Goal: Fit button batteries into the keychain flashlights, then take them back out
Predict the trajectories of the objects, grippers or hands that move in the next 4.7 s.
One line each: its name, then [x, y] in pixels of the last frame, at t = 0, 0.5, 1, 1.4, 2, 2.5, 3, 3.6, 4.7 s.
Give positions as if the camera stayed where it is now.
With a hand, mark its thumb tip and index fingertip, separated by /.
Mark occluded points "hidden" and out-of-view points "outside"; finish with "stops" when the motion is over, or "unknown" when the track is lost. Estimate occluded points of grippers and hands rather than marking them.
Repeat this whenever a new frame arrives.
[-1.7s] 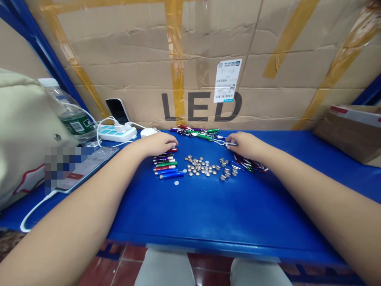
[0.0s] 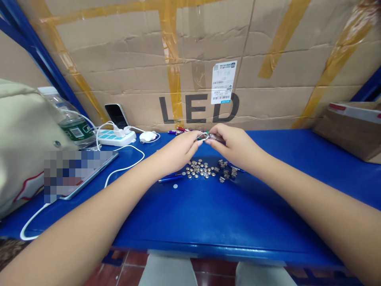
silver flashlight body: [212, 137] [210, 139] [210, 138] [223, 144] [243, 118] [222, 142] [218, 143] [215, 140] [215, 161]
flashlight end cap with silver carabiner: [202, 137] [201, 133] [204, 133] [210, 135] [260, 176] [250, 176] stops
left hand: [202, 141]/[207, 142] [199, 136]/[203, 138] [201, 137]/[203, 138] [209, 137]/[211, 145] [257, 174]/[252, 174] [219, 146]/[219, 138] [214, 144]/[218, 142] [211, 131]/[202, 145] [208, 158]/[195, 167]
right hand: [206, 141]/[212, 141] [206, 141]/[207, 144] [210, 142]/[210, 143] [220, 147]/[220, 151] [238, 120]/[237, 124] [222, 143]/[228, 153] [220, 144]/[226, 155] [214, 142]/[212, 148] [214, 165]/[216, 172]

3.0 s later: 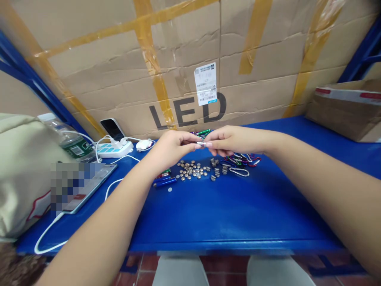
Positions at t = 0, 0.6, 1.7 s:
silver flashlight body: [203, 144] [200, 141] [205, 161]
left hand: [200, 145]/[204, 142] [195, 134]/[190, 147] [198, 159]/[186, 169]
right hand: [203, 145]/[212, 154] [198, 144]/[198, 149] [204, 165]/[207, 171]

